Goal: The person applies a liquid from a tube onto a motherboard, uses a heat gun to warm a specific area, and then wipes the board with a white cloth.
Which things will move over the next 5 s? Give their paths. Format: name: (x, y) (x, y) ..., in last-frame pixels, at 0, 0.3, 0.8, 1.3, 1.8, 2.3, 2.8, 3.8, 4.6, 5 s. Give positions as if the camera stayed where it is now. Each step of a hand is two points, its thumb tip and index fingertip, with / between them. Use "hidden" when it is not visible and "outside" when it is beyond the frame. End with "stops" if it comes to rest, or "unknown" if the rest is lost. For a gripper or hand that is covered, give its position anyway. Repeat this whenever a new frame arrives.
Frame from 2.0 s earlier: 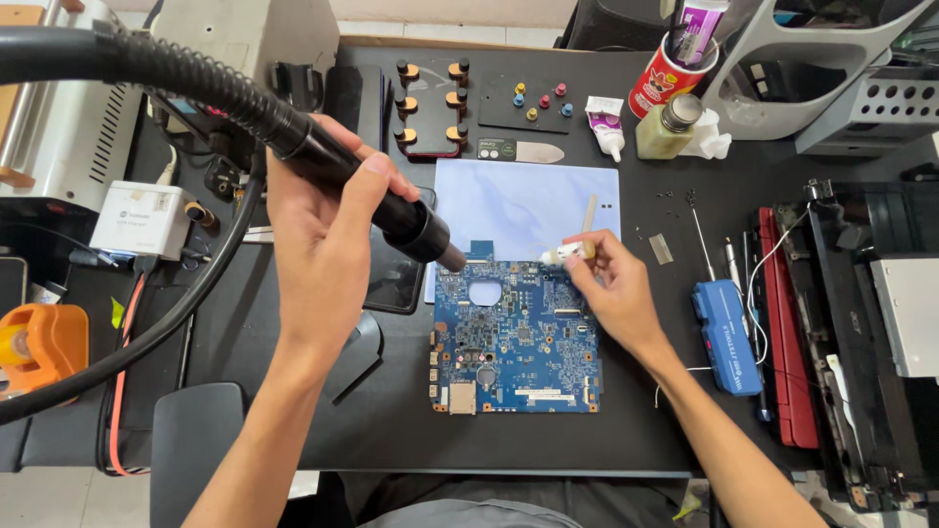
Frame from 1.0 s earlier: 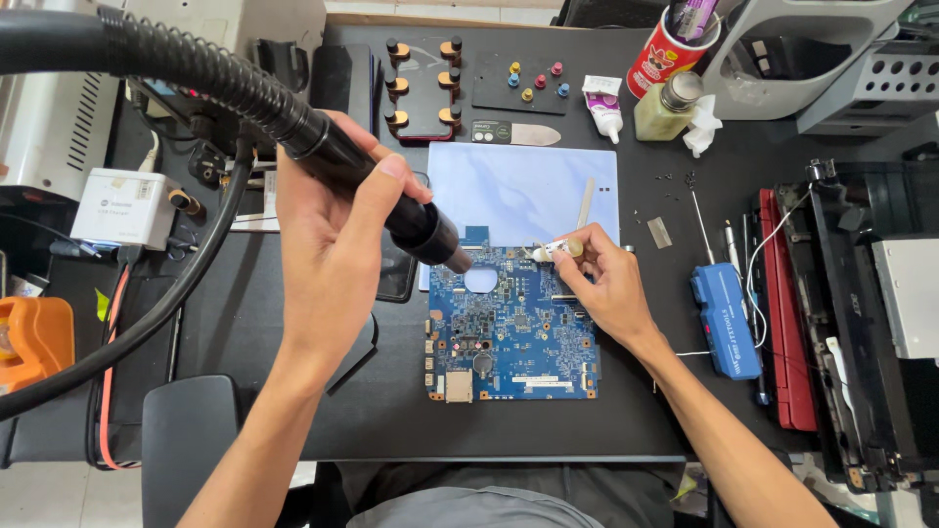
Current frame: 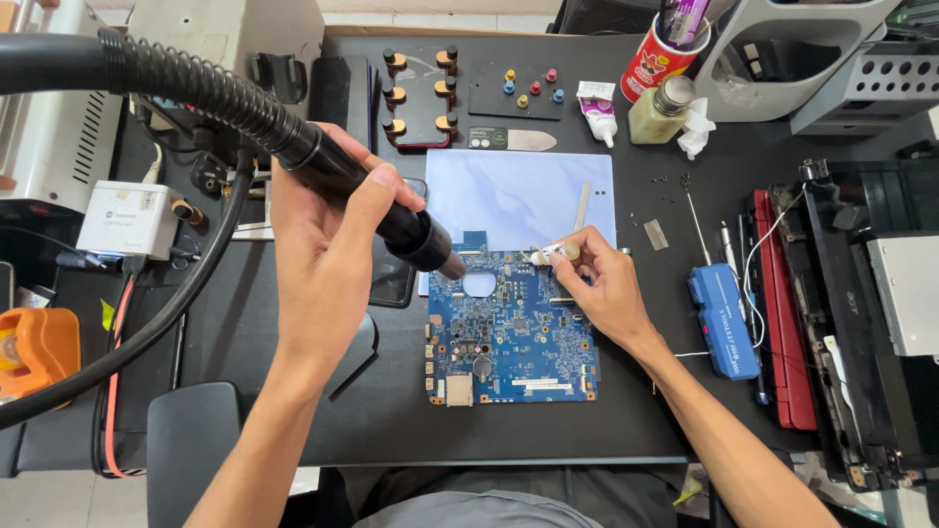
black hot air gun with hose: (367, 197) (367, 198) (364, 196) (363, 198) (366, 198) (365, 198) (372, 201) (362, 189) (399, 203) (417, 210)
small white squeeze bottle: (558, 254) (560, 254) (563, 253) (563, 251) (558, 251) (562, 251) (688, 194) (634, 178) stops
metal tweezers: (581, 210) (581, 210) (581, 210) (581, 210) (581, 210) (581, 210) (581, 210) (581, 210) (577, 218) (620, 218)
left hand: (385, 176)/(360, 153) (385, 176)/(360, 153) (382, 177)/(356, 153) (381, 178)/(355, 155) (384, 177)/(359, 154) (384, 179)/(355, 153) (392, 181)/(368, 163) (379, 169)/(356, 151) (420, 191)/(398, 172) (442, 200)/(424, 182)
right hand: (553, 259)/(559, 258) (555, 260)/(564, 261) (557, 260)/(562, 258) (559, 256)/(564, 255) (552, 256)/(558, 255) (558, 255)/(565, 255) (673, 207)/(698, 189) (588, 225)/(599, 202) (568, 241)/(578, 226) (602, 216)/(609, 192)

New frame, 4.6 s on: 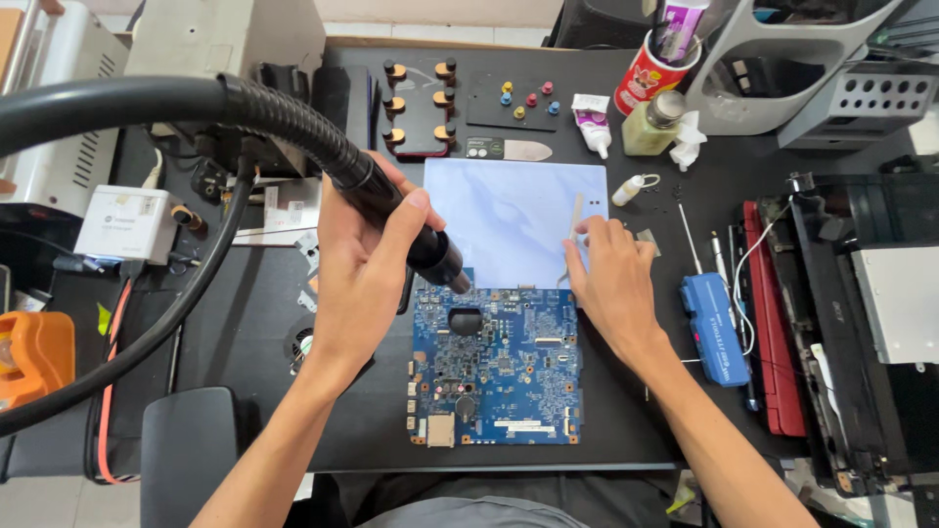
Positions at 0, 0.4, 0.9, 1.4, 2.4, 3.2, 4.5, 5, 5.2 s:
black hot air gun with hose: (399, 214) (417, 221) (434, 231) (439, 236) (492, 256) (490, 259) (491, 256) (504, 258) (514, 257)
metal tweezers: (575, 227) (617, 229) (651, 192) (645, 191) (635, 259) (620, 278) (616, 281) (636, 296) (635, 292)
tiny black chip: (591, 202) (591, 202) (591, 202) (596, 203) (568, 263) (559, 287) hidden hidden hidden
left hand: (420, 202)/(399, 183) (442, 211)/(424, 194) (465, 229)/(448, 210) (466, 230)/(455, 215) (521, 260)/(512, 247) (517, 259)/(508, 252) (520, 260)/(513, 250) (536, 264)/(526, 258) (554, 266)/(535, 270)
right hand: (566, 250)/(576, 235) (600, 226)/(607, 202) (641, 199)/(655, 186) (643, 195)/(648, 183) (638, 263)/(646, 251) (620, 286)/(624, 272) (614, 290)/(621, 273) (633, 301)/(642, 286) (632, 299)/(640, 284)

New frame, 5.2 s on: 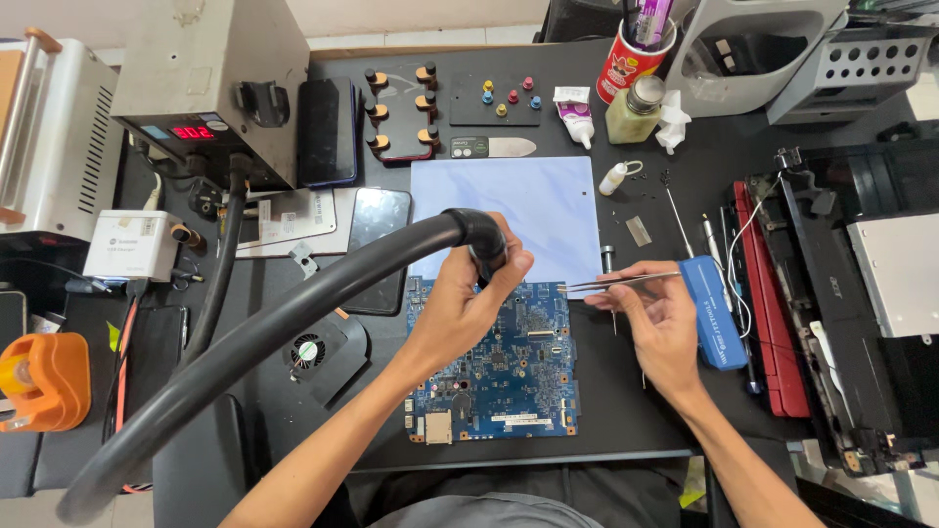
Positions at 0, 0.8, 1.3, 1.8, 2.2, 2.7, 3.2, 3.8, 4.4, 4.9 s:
metal tweezers: (621, 280) (617, 276) (611, 278) (599, 286) stops
left hand: (529, 259)/(512, 264) (540, 255)/(527, 253) (537, 252)/(522, 247) (528, 249)/(517, 240) (530, 249)/(518, 239) (530, 248)/(515, 241) stops
right hand: (619, 287)/(626, 272) (613, 283)/(623, 267) (608, 285)/(615, 268) (603, 291)/(607, 281) stops

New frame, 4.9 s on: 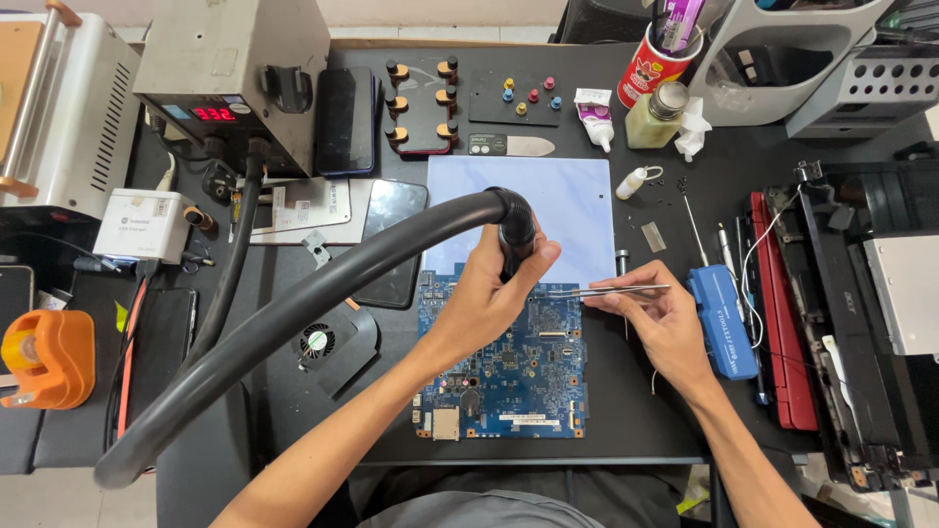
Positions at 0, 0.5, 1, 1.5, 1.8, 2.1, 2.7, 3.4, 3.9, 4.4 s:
metal tweezers: (607, 290) (606, 289) (606, 290) (607, 290) (606, 290) (605, 290) (603, 290) (604, 291) (604, 289) (586, 289)
right hand: (615, 293)/(616, 288) (611, 294)/(616, 286) (611, 295)/(615, 287) (612, 295)/(615, 287) (612, 294)/(615, 287) (611, 295)/(614, 287) (605, 297)/(612, 288) (608, 296)/(612, 288) (609, 295)/(613, 287) (588, 296)/(590, 288)

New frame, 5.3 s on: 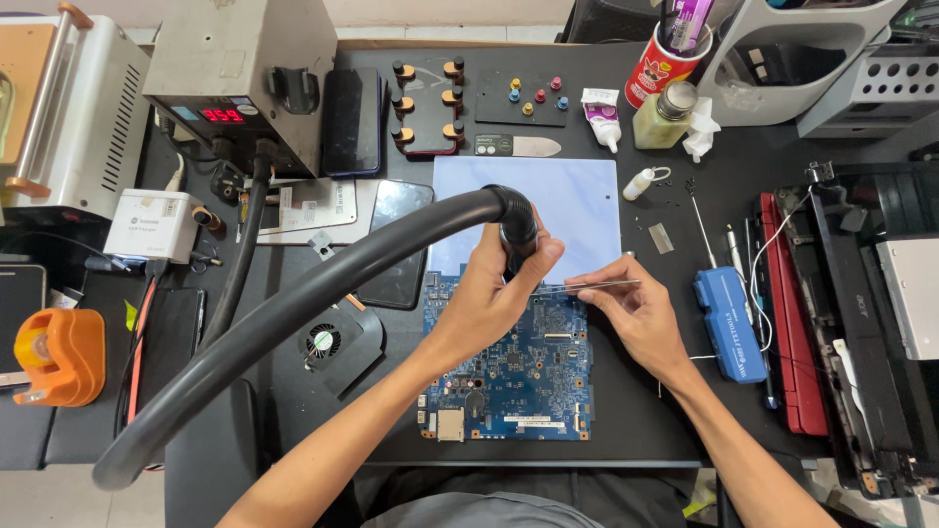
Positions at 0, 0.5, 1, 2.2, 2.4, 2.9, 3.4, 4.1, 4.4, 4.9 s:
metal tweezers: (587, 286) (587, 287) (587, 286) (589, 286) (594, 283) (678, 210) (651, 169) (645, 183) (627, 254) (595, 285)
tiny black chip: (607, 197) (607, 197) (607, 197) (607, 197) (607, 197) (607, 197) (607, 197) (607, 204) (566, 258) hidden
right hand: (587, 292)/(590, 284) (588, 293)/(590, 285) (586, 293)/(589, 284) (587, 293)/(590, 283) (593, 290)/(597, 278) (678, 218)/(689, 205) (651, 178)/(654, 166) (649, 188)/(654, 177) (637, 258)/(640, 247) (602, 291)/(601, 282)

